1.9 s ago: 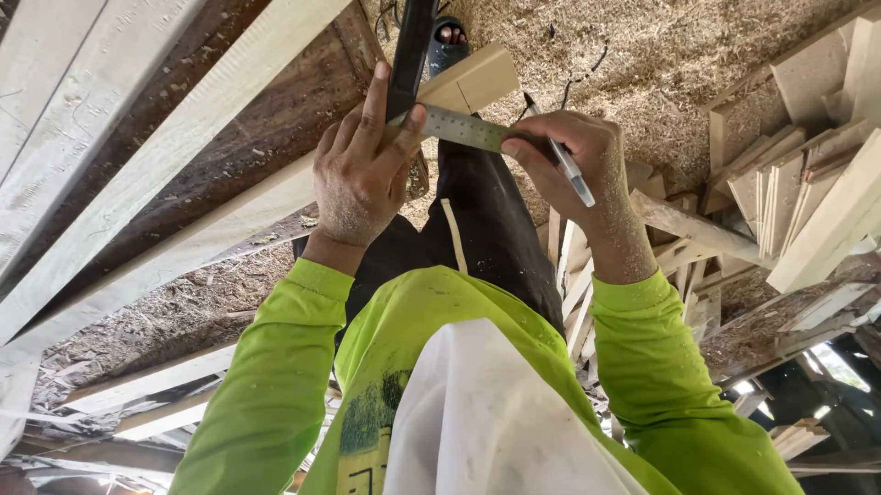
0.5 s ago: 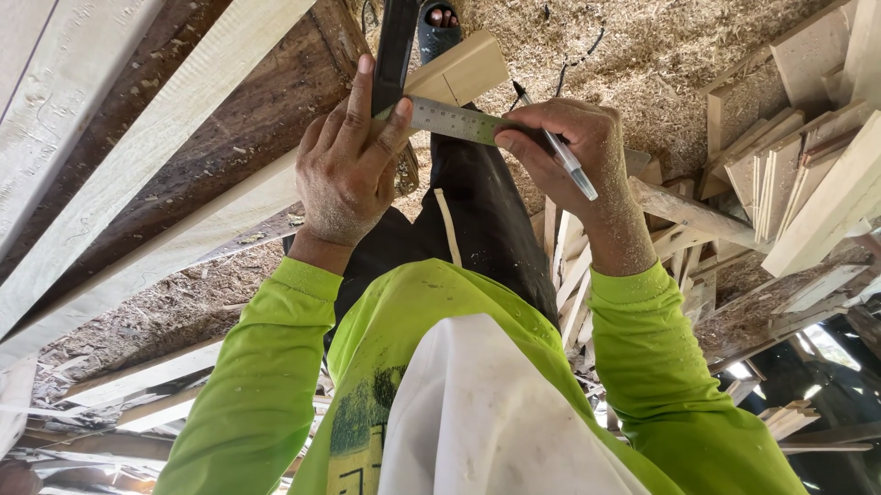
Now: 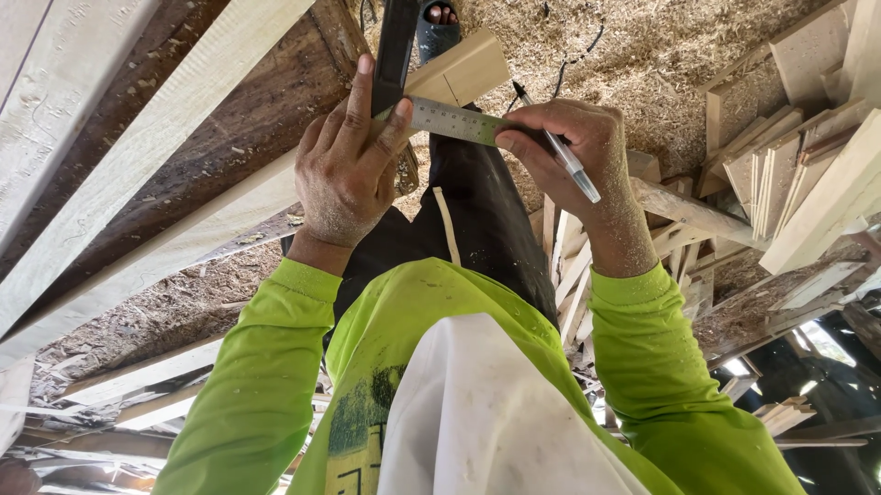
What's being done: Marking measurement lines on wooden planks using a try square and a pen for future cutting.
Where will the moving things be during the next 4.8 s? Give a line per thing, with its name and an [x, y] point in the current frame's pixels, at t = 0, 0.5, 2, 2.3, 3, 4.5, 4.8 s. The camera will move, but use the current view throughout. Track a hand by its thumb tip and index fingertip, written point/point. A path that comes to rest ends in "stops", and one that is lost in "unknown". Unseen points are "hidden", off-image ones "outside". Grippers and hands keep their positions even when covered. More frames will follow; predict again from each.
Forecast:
try square with black handle: [428, 115] [429, 116] [443, 114] [503, 120] [440, 125] stops
clear ballpoint pen: [563, 153] [565, 153] [639, 130] [626, 165] [552, 175] [527, 132] [531, 132]
long pale wooden plank: [241, 209] [242, 208] [224, 211] [307, 181] [261, 195] [247, 203] [247, 205]
left hand: [402, 132]/[417, 97] [398, 133]/[416, 98] [397, 128]/[416, 98] [440, 128]/[469, 98] [414, 140]/[429, 110] stops
right hand: [498, 136]/[507, 122] [498, 134]/[507, 120] [591, 96]/[595, 62] [565, 119]/[572, 113] [495, 141]/[497, 126] [456, 116]/[450, 103] [460, 116]/[454, 104]

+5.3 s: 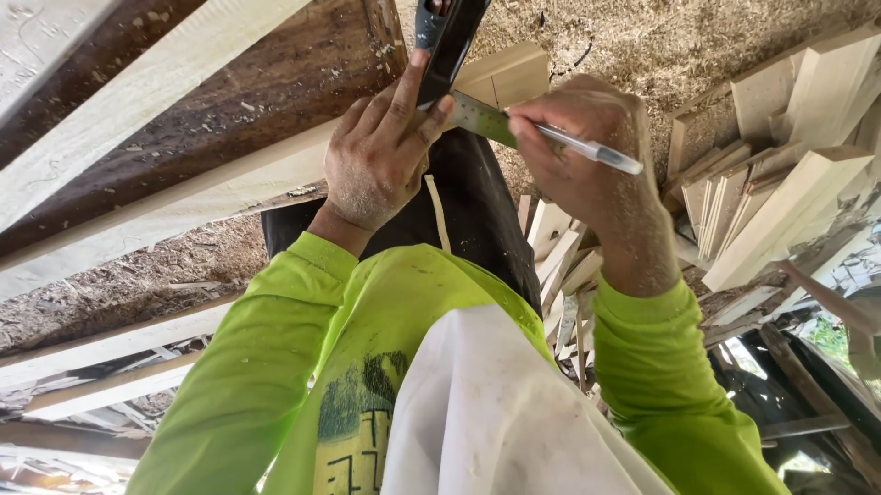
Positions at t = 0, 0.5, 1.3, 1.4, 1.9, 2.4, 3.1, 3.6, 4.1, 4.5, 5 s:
try square with black handle: [465, 113] [505, 90] [606, 55] [647, 44] outside outside outside outside outside stops
clear ballpoint pen: [578, 144] [614, 190] [635, 190] [655, 183] [672, 154] [668, 140] [630, 112] [614, 73] outside outside outside
long pale wooden plank: [248, 182] [236, 195] [234, 198] [229, 202] [221, 212] [253, 207] stops
long pale wooden plank: [149, 91] [149, 91] [149, 91] [149, 91] [149, 91] [149, 91] [189, 139] outside outside outside outside
left hand: [433, 127]/[456, 98] [424, 147]/[406, 89] [382, 166]/[336, 104] [367, 177]/[318, 114] [302, 189]/[260, 162] [258, 124]/[222, 122] [312, 32]/[291, 9] outside outside outside outside
right hand: [516, 113]/[519, 119] [560, 161]/[571, 153] [606, 147]/[581, 172] [635, 134]/[603, 160] [660, 97]/[629, 114] [656, 82]/[620, 108] [594, 54]/[564, 97] [574, 10]/[548, 63] outside outside outside

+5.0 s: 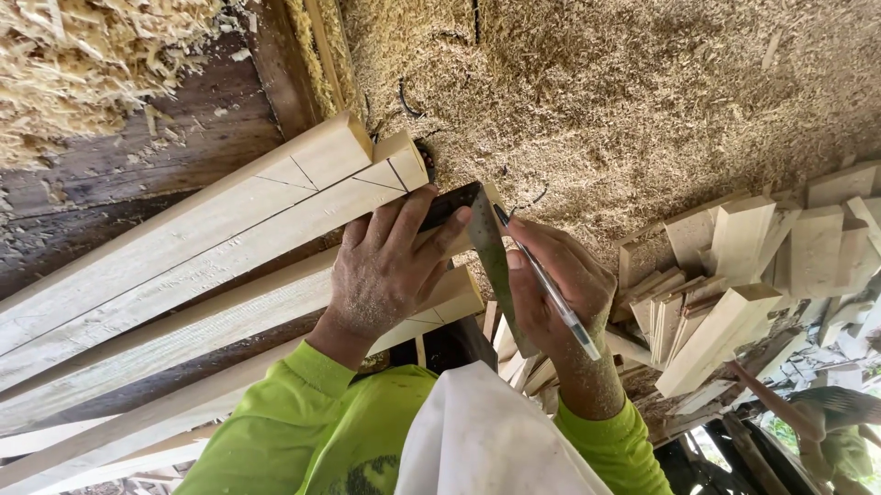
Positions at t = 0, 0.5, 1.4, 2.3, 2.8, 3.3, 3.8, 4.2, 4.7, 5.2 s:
try square with black handle: [485, 230] [486, 236] [571, 155] [571, 164] [573, 202] [604, 178] [619, 158] [632, 142] [535, 236] [661, 229]
clear ballpoint pen: [548, 285] [582, 347] [568, 262] [520, 263] [521, 265] [541, 253] hidden hidden hidden [583, 309]
long pale wooden plank: [248, 381] [248, 381] [248, 381] [243, 358] [245, 350] [260, 332] [241, 354] [294, 294] [268, 337] [296, 317]
long pale wooden plank: [262, 305] [255, 298] [251, 230] [283, 198] stops
left hand: [445, 258]/[469, 205] [443, 263]/[470, 206] [208, 338]/[166, 316] [140, 424]/[175, 404] [117, 414]/[160, 386] [136, 413]/[174, 389] [149, 411]/[165, 394] [168, 360]/[178, 348] [112, 437]/[137, 396] [138, 395]/[176, 371]
right hand: [513, 248]/[515, 223] [548, 305]/[542, 288] [519, 230]/[539, 243] [503, 204]/[512, 188] [511, 223]/[512, 225] [535, 203]/[539, 205] [447, 247]/[451, 222] [567, 201]/[560, 209] [501, 261]/[504, 249] [606, 267]/[585, 219]

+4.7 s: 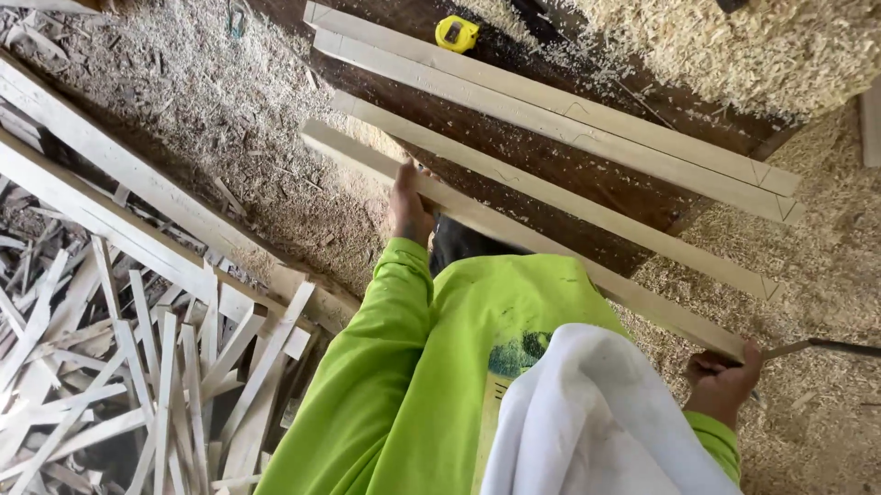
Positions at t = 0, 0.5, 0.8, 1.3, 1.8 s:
try square with black handle: [793, 348] [864, 404] outside [536, 159] [325, 225]
clear ballpoint pen: hidden [742, 417] [824, 469] [613, 249] [488, 178]
long pale wooden plank: [516, 235] [542, 247] [539, 242] [518, 220] [518, 220]
left hand: [402, 161]/[412, 164] [460, 169]/[465, 185] [448, 170]/[454, 204] [446, 222]/[474, 237] [251, 201]/[298, 189]
right hand: [752, 343]/[736, 343] [810, 398]/[796, 372] [873, 458]/[823, 433] [577, 214]/[602, 223] [474, 171]/[477, 149]

